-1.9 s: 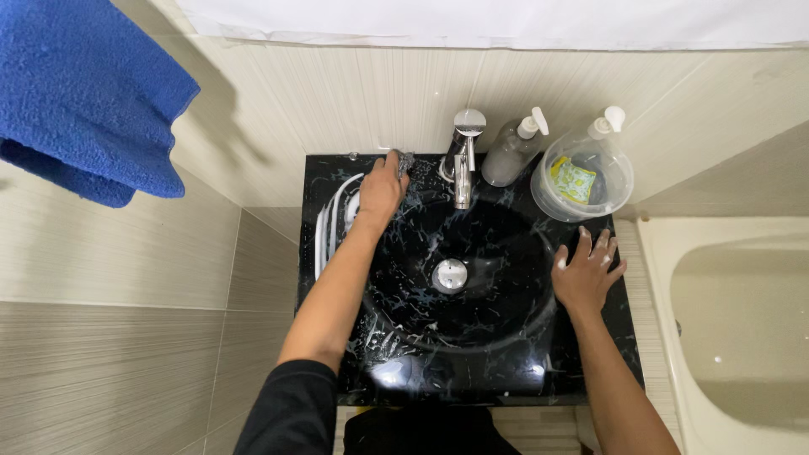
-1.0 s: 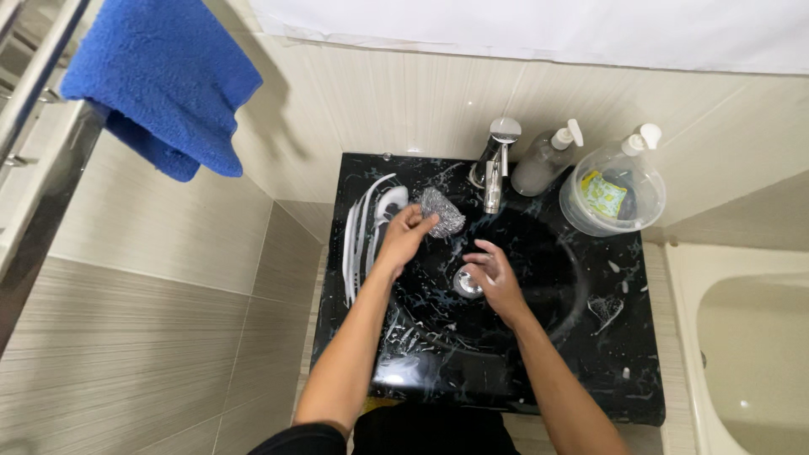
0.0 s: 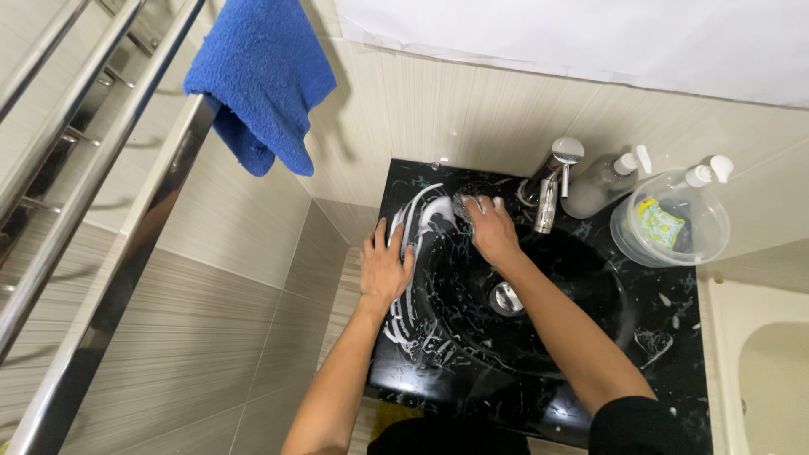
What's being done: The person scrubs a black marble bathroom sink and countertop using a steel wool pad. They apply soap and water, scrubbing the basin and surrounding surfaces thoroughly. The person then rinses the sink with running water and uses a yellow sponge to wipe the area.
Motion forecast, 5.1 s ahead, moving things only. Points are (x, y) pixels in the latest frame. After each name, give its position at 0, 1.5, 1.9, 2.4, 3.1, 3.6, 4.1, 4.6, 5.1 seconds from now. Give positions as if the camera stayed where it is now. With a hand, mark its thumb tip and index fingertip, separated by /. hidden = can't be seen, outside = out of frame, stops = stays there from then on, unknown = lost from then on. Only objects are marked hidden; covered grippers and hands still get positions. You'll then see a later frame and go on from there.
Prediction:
steel wool pad: (469, 205) (448, 225) (440, 231) (454, 238) (487, 184) (484, 176) (475, 176) (458, 172) (452, 172)
left hand: (411, 248)/(401, 223) (433, 265)/(400, 217) (433, 263)/(400, 215) (429, 257)/(401, 216) stops
right hand: (483, 221)/(468, 196) (460, 243)/(453, 217) (441, 253)/(441, 224) (448, 247)/(452, 225) (488, 196)/(480, 179) (483, 188)/(479, 177) (471, 188)/(469, 173) (454, 185)/(451, 170) (452, 183)/(451, 169)

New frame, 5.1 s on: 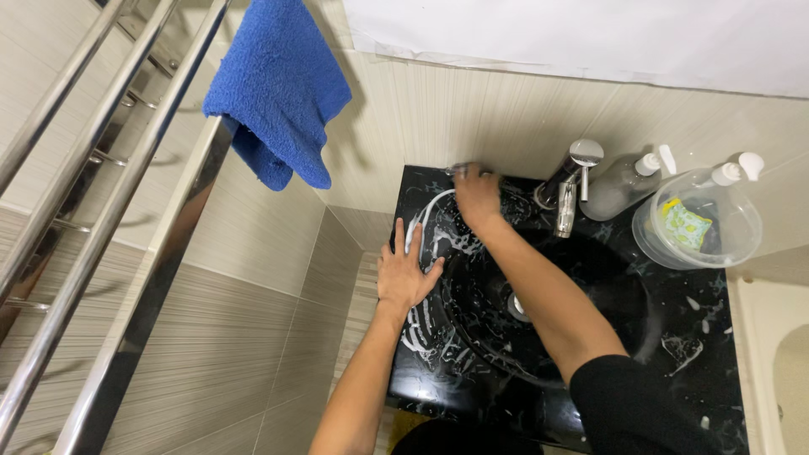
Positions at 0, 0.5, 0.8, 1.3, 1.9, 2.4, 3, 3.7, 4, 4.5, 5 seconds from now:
steel wool pad: (468, 174) (462, 176) (458, 207) (462, 200) (484, 210) (498, 208) (534, 204) (526, 215) (507, 196) (513, 188) (508, 184)
right hand: (468, 185)/(466, 171) (462, 189)/(455, 177) (465, 218)/(448, 202) (465, 215)/(449, 200) (493, 225)/(478, 209) (507, 225)/(494, 203) (533, 225)/(532, 200) (531, 234)/(517, 210) (508, 211)/(497, 193) (506, 202)/(504, 189) (508, 197)/(502, 180)

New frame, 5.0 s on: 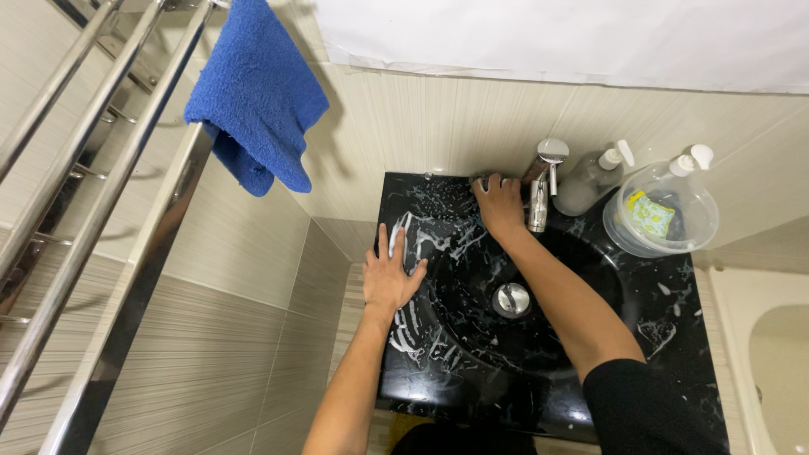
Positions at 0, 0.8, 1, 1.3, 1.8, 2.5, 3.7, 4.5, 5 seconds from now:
steel wool pad: (487, 183) (460, 199) (472, 196) (414, 203) (409, 190) (404, 188) (439, 174) (404, 173) (400, 174)
left hand: (424, 264)/(399, 228) (422, 265)/(397, 229) (421, 267)/(397, 232) (425, 284)/(406, 251) (426, 291)/(407, 257) stops
right hand: (488, 195)/(480, 180) (470, 215)/(451, 197) (483, 212)/(465, 193) (430, 217)/(408, 207) (422, 200)/(403, 191) (420, 201)/(397, 192) (444, 186)/(426, 174) (407, 184)/(399, 171) (407, 180)/(396, 174)

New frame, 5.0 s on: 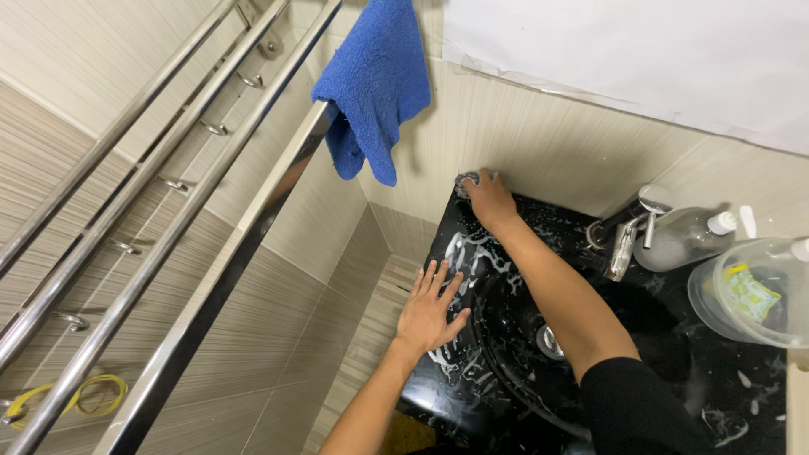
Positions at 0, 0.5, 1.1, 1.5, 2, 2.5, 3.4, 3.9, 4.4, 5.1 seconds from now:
steel wool pad: (470, 183) (464, 189) (450, 201) (469, 195) (480, 207) (475, 229) (465, 199) (493, 220) (512, 250) (537, 238)
left hand: (468, 310)/(459, 271) (467, 310)/(459, 271) (440, 314)/(427, 281) (438, 319)/(427, 283) stops
right hand: (476, 192)/(465, 183) (470, 200)/(455, 189) (466, 214)/(446, 200) (480, 207)/(461, 191) (491, 222)/(470, 203) (492, 240)/(466, 224) (472, 215)/(450, 200) (504, 235)/(480, 218) (522, 267)/(501, 246) (526, 253)/(540, 225)

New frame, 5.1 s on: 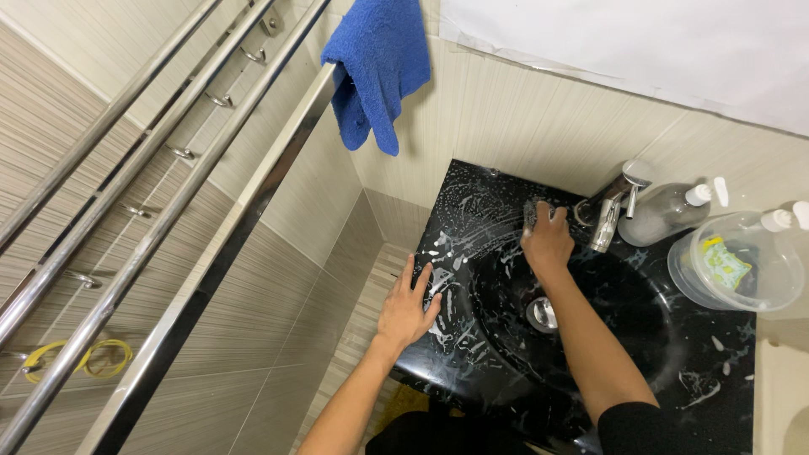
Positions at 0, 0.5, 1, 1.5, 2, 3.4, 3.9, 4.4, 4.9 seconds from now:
steel wool pad: (533, 216) (508, 226) (506, 237) (497, 233) (496, 215) (462, 207) (454, 206) (458, 203) (437, 219)
left hand: (439, 297)/(428, 264) (440, 298)/(429, 263) (440, 297)/(430, 263) (440, 297)/(429, 263) (440, 297)/(429, 263) (441, 297)/(430, 263) (422, 322)/(408, 290) (420, 326)/(410, 297) (421, 326)/(414, 299)
right hand: (522, 231)/(536, 204) (501, 228)/(515, 216) (500, 249)/(515, 226) (485, 238)/(495, 222) (489, 221)/(497, 206) (454, 216)/(457, 198) (447, 218)/(449, 197) (450, 214)/(452, 194) (433, 235)/(430, 211)

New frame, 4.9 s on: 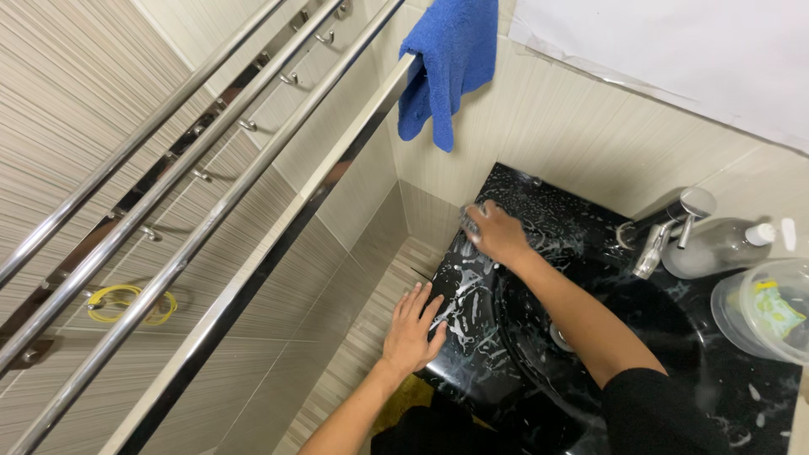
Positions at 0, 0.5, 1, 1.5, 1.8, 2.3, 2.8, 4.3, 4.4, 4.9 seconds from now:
steel wool pad: (473, 220) (466, 233) (489, 240) (502, 259) (486, 291) (485, 278) (467, 265) (457, 245) (447, 256) (462, 232)
right hand: (466, 235)/(467, 211) (457, 243)/(458, 221) (482, 247)/(488, 230) (495, 267)/(501, 250) (493, 303)/(487, 279) (497, 295)/(485, 273) (464, 274)/(474, 258) (451, 254)/(455, 236) (441, 263)/(441, 245) (456, 243)/(458, 224)

